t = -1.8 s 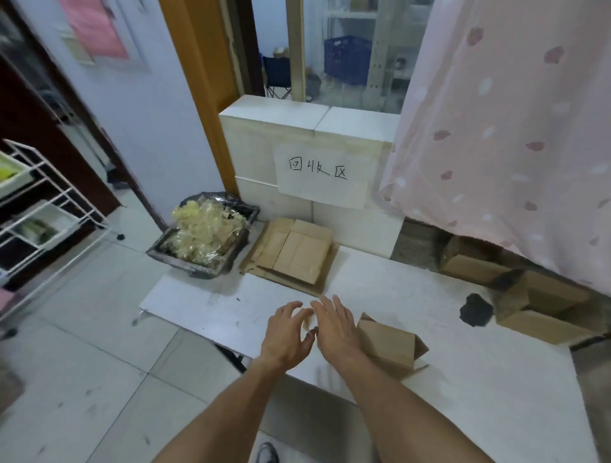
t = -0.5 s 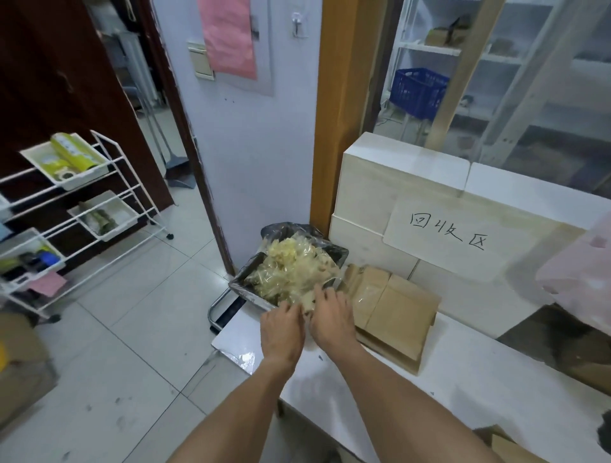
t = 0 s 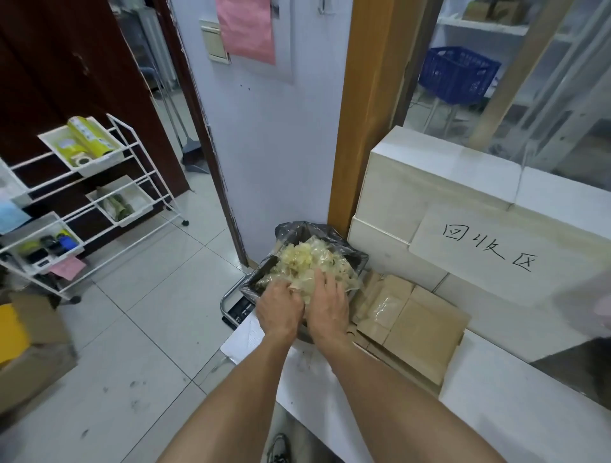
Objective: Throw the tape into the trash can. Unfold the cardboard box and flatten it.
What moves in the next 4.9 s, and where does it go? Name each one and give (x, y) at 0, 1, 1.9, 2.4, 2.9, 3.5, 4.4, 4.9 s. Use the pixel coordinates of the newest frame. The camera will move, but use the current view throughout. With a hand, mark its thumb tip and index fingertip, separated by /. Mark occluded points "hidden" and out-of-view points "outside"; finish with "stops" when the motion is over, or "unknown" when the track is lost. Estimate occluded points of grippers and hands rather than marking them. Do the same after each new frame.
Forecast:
small brown cardboard box: outside outside outside outside (536, 439) (494, 428) (495, 422) (520, 446)
left hand: (289, 291)/(293, 293) (300, 283)/(296, 267) (477, 424)/(458, 395) outside outside/(542, 462) outside/(488, 438) outside/(488, 406) (560, 444)/(504, 409)
right hand: (308, 294)/(317, 269) (307, 272)/(316, 254) (499, 439)/(508, 422) outside outside outside (560, 458)/outside outside

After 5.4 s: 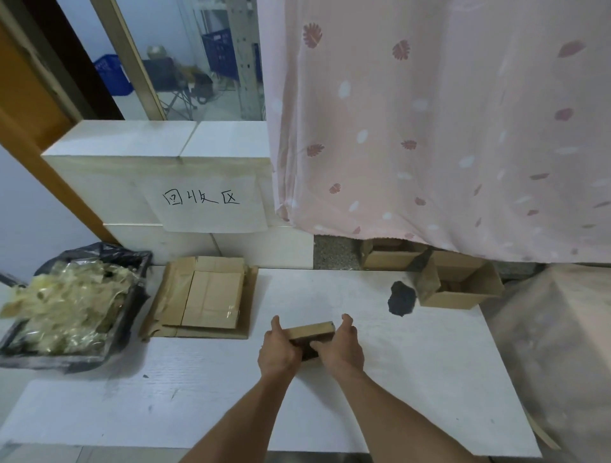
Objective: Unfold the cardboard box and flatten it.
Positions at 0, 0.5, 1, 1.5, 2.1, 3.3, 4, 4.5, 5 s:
small brown cardboard box: (310, 342) (307, 342) (306, 356) (306, 382) (300, 359) (300, 367) (215, 303) (206, 287) (194, 287)
left hand: (301, 343)/(275, 316) (302, 342)/(288, 308) (274, 339)/(283, 320) (276, 350)/(280, 347) (297, 392)/(286, 352) (298, 388)/(274, 361) (203, 321)/(189, 307) (192, 308)/(191, 302) (197, 310)/(189, 293)
right hand: (313, 342)/(342, 317) (314, 336)/(337, 312) (338, 335)/(327, 326) (316, 363)/(336, 364) (305, 383)/(315, 357) (310, 391)/(320, 364) (225, 331)/(243, 307) (212, 304)/(233, 284) (202, 308)/(221, 286)

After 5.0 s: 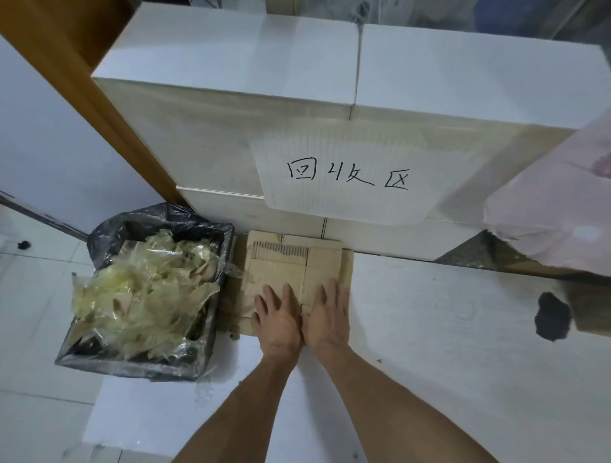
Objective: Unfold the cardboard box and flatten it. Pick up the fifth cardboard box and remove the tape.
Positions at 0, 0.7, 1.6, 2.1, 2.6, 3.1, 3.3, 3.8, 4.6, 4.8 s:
small brown cardboard box: (592, 307) (592, 307) (592, 307) (592, 307) (592, 307) outside outside (543, 391) (446, 388) (444, 385)
left hand: (298, 310)/(285, 284) (334, 337)/(323, 312) outside/(521, 427) (580, 441)/(544, 385) (592, 378)/(563, 338) (599, 370)/(568, 331) (607, 388)/(575, 345) outside/(485, 413) outside/(440, 402) outside/(449, 413)
right hand: (305, 309)/(325, 280) (341, 340)/(354, 318) outside/(583, 439) (608, 459)/outside outside outside outside outside outside/(544, 433) outside/(522, 425)

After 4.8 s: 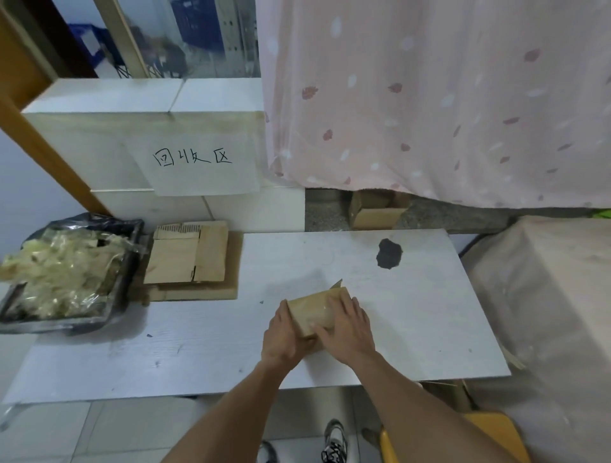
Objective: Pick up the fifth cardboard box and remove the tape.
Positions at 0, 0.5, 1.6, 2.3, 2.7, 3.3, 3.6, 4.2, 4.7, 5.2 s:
small brown cardboard box: (315, 313) (286, 313) (276, 331) (276, 327) (277, 331) (296, 328) (282, 331) (285, 299) (301, 314) (303, 317)
left hand: (325, 338)/(287, 304) (299, 302)/(290, 275) (272, 333)/(267, 300) (273, 331)/(267, 299) (273, 337)/(262, 302) (290, 342)/(242, 316) (277, 344)/(250, 323) (269, 313)/(255, 307) (312, 331)/(274, 300) (316, 329)/(297, 305)
right hand: (314, 322)/(328, 297) (289, 297)/(306, 280) (298, 314)/(292, 307) (296, 310)/(290, 305) (290, 310)/(286, 306) (311, 325)/(319, 295) (281, 352)/(278, 295) (280, 329)/(299, 290) (295, 347)/(327, 311) (304, 342)/(327, 316)

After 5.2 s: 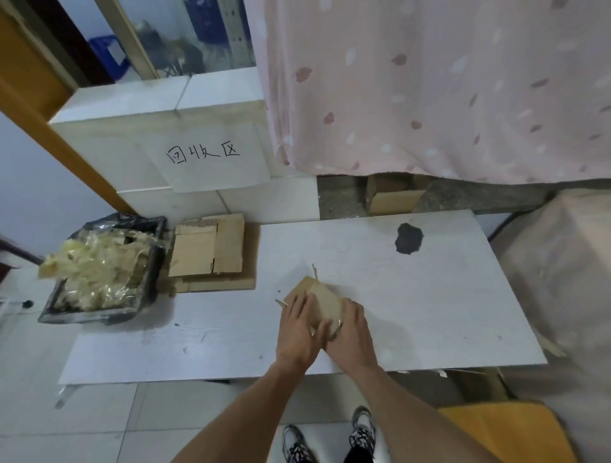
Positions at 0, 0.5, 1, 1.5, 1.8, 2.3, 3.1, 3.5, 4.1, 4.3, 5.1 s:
small brown cardboard box: (318, 305) (324, 301) (324, 301) (323, 302) (322, 300) (318, 300) (319, 305) (335, 307) (333, 310) (326, 315) (285, 284)
strip of clear packing tape: hidden hidden hidden hidden hidden hidden (344, 312) (351, 297) (329, 283) (319, 279) (296, 276)
left hand: (329, 316)/(310, 293) (328, 317)/(315, 287) (346, 331)/(312, 286) (337, 324)/(313, 288) (340, 325)/(313, 288) (341, 331)/(312, 290) (346, 332)/(309, 297) (312, 299)/(290, 285) (342, 314)/(308, 272) (325, 313)/(301, 269) (287, 299)/(267, 262)
right hand: (318, 329)/(340, 303) (333, 321)/(343, 306) (341, 341)/(345, 334) (336, 321)/(343, 316) (345, 324)/(343, 325) (342, 324)/(340, 314) (350, 309)/(351, 315) (376, 288)/(376, 297) (326, 268)/(335, 281) (313, 266)/(321, 279) (294, 262)/(318, 253)

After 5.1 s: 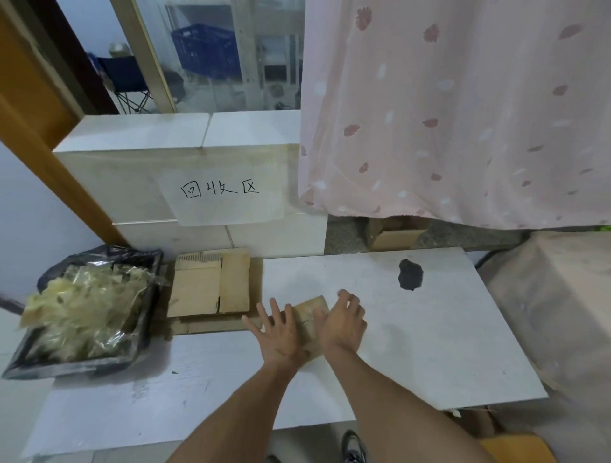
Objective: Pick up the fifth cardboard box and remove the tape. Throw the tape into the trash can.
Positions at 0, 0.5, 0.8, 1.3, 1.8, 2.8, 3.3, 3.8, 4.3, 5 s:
small brown cardboard box: (305, 327) (314, 327) (300, 334) (295, 340) (284, 334) (287, 333) (300, 311) (316, 313) (319, 319) (319, 319)
strip of clear packing tape: (319, 318) (324, 319) (350, 313) (342, 324) (350, 321) (335, 324) (344, 316) (382, 296) (343, 292) (228, 322)
left hand: (307, 343)/(284, 302) (315, 340)/(300, 311) (292, 344)/(291, 306) (321, 347)/(303, 307) (299, 343)/(291, 304) (305, 337)/(306, 303) (315, 337)/(292, 295) (333, 324)/(329, 284) (336, 301)/(328, 292) (210, 326)/(206, 321)
right hand: (317, 304)/(340, 293) (324, 319)/(328, 317) (357, 316)/(359, 316) (358, 314)/(354, 309) (384, 304)/(372, 320) (337, 331)/(332, 327) (352, 318)/(356, 316) (382, 299)/(402, 295) (344, 298)/(356, 287) (244, 320)/(246, 316)

